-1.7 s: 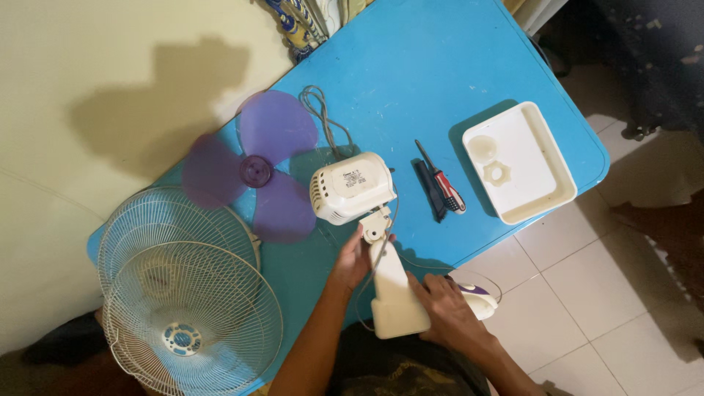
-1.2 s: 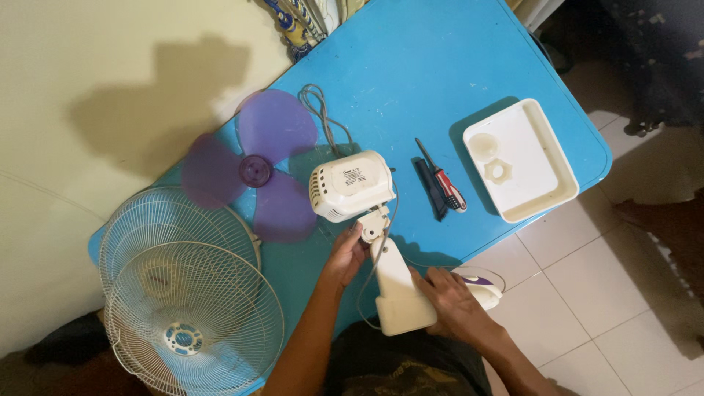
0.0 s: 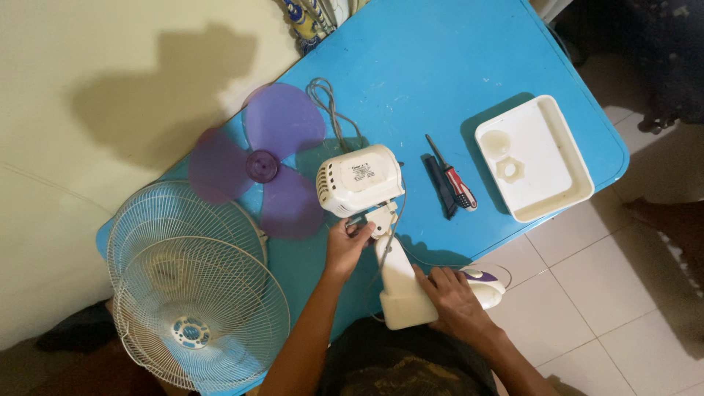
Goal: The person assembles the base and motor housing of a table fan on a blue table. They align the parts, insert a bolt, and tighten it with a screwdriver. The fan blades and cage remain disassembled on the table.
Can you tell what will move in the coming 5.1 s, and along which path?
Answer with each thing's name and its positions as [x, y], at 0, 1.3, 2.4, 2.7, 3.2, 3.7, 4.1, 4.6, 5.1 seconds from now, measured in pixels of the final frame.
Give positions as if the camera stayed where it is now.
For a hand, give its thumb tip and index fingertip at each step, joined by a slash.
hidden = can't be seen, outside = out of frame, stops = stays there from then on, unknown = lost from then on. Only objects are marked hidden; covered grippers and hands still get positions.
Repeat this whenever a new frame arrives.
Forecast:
metal bolt: [356, 223] [358, 224] [366, 231] [371, 233] [378, 233] [376, 236] [376, 234] [377, 233] [364, 246]
left hand: [373, 226]/[369, 216] [372, 229]/[369, 223] [372, 232]/[365, 237] [387, 242]/[368, 240] [399, 256]/[375, 235] [394, 255]/[374, 239] [391, 252]/[372, 240] [391, 249]/[375, 238] [367, 251]/[361, 250]
right hand: [431, 323]/[414, 264] [426, 323]/[410, 262] [424, 316]/[409, 254] [427, 310]/[412, 251] [428, 300]/[414, 241] [427, 290]/[413, 243] [432, 281]/[411, 238] [420, 298]/[409, 236] [410, 281]/[415, 239]

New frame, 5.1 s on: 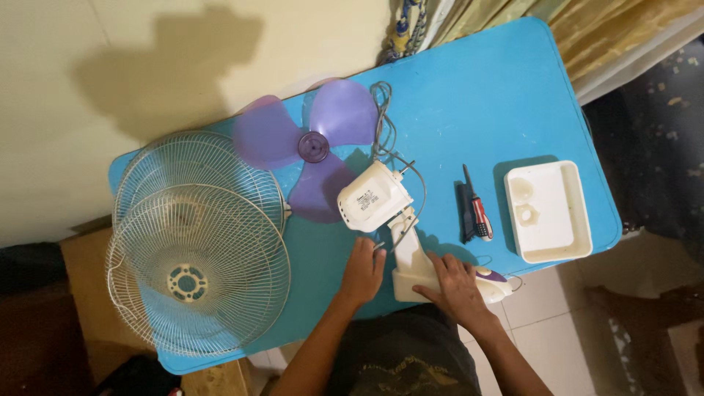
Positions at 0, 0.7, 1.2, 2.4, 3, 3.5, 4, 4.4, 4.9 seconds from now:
metal bolt: [380, 246] [383, 253] hidden hidden [393, 247] [400, 234] hidden hidden hidden
left hand: [382, 252]/[375, 250] [382, 257]/[382, 254] [408, 282]/[403, 269] [404, 275]/[403, 269] [396, 252]/[392, 244] [404, 241]/[401, 226] [399, 242]/[398, 227] stops
right hand: [416, 289]/[430, 251] [426, 244]/[419, 234] [410, 231]/[410, 223] [417, 245]/[419, 240] [438, 237]/[434, 236] [430, 232]/[423, 220] [434, 232]/[433, 228] [427, 230]/[424, 231] [425, 229]/[422, 231]

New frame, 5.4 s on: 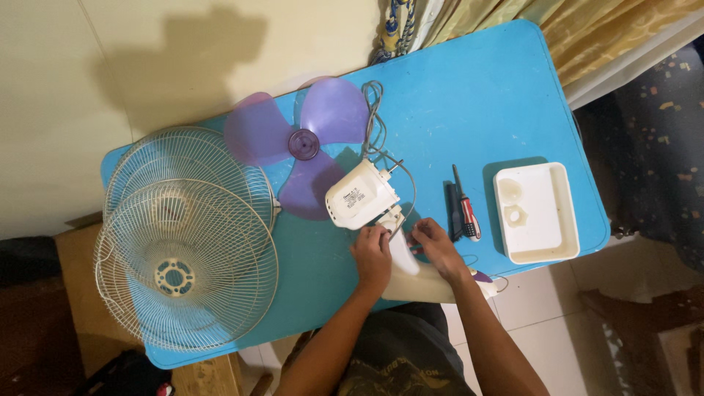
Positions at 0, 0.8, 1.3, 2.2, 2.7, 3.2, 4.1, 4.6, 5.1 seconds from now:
white fan body (motor housing and base): [396, 232] [396, 233] [399, 234] [400, 234] [399, 236] [400, 236] [408, 233] [429, 232] [415, 227]
left hand: [386, 236]/[386, 232] [390, 235]/[384, 228] [394, 235]/[388, 227] [397, 233]/[391, 224] [396, 234]/[392, 227] [396, 235]/[390, 228] [404, 232]/[406, 226] [424, 229]/[429, 227] [409, 226]/[419, 213]
right hand: [414, 229]/[412, 230] [414, 228]/[411, 223] [410, 228]/[404, 222] [407, 229]/[401, 224] [407, 231]/[401, 225] [411, 231]/[407, 216] [407, 223]/[409, 221] [427, 220]/[440, 223] [405, 212]/[422, 209]

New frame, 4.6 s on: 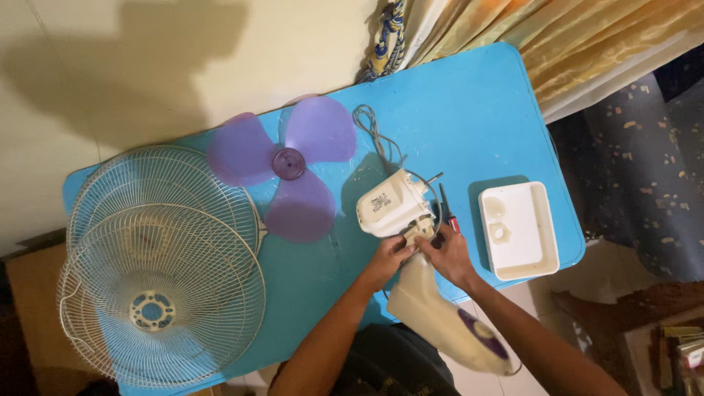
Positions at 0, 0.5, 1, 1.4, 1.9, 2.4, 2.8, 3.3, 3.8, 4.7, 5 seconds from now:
white fan body (motor housing and base): [418, 251] [405, 247] [391, 251] [389, 252] [390, 254] [388, 255] [387, 256] [384, 252] [396, 251] [391, 252] [390, 252]
left hand: [413, 248]/[417, 245] [398, 245]/[407, 232] [377, 251]/[380, 244] [371, 250]/[374, 240] [383, 245]/[379, 237] [397, 248]/[383, 238] [396, 252]/[387, 242] [388, 254]/[383, 244] [391, 251]/[388, 240] [378, 252]/[378, 244] [382, 257]/[378, 243]
right hand: [417, 239]/[429, 242] [397, 234]/[414, 231] [379, 245]/[394, 241] [378, 247]/[396, 245] [383, 254]/[398, 236] [387, 264]/[400, 243] [388, 265]/[400, 246] [387, 269]/[397, 249] [396, 269]/[404, 247] [461, 254]/[471, 233] [464, 245]/[472, 238]

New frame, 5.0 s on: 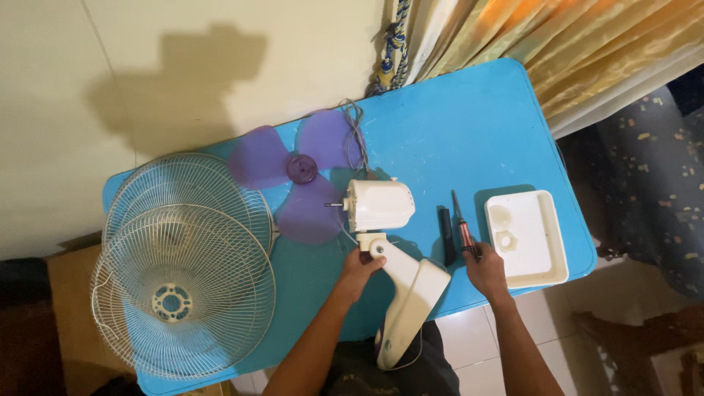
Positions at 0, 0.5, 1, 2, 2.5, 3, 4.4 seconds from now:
red and black screwdriver: [464, 230] [470, 236] [434, 257] [424, 255] [419, 258] stops
right hand: [465, 251]/[474, 245] [494, 251]/[485, 237] [448, 267]/[449, 250] [446, 272]/[430, 249] [432, 274]/[428, 251] [421, 268]/[427, 249] [426, 269]/[426, 253]

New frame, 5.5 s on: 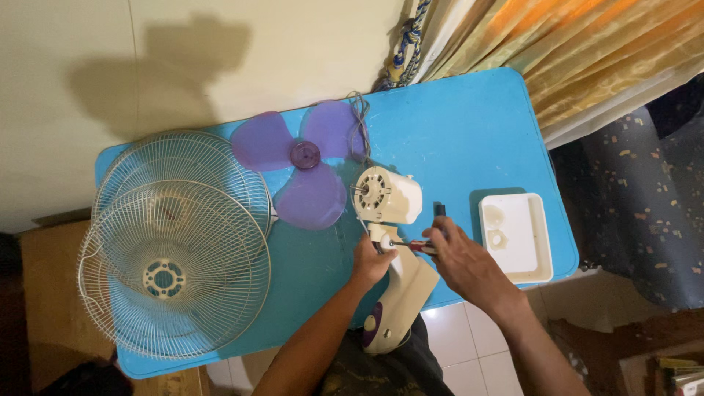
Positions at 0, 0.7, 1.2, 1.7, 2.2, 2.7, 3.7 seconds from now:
right hand: [436, 258]/[430, 233] [417, 251]/[446, 253] [430, 266]/[428, 229] [426, 260]/[435, 248] [415, 250]/[447, 258] [423, 255]/[426, 245] [425, 262]/[428, 229]

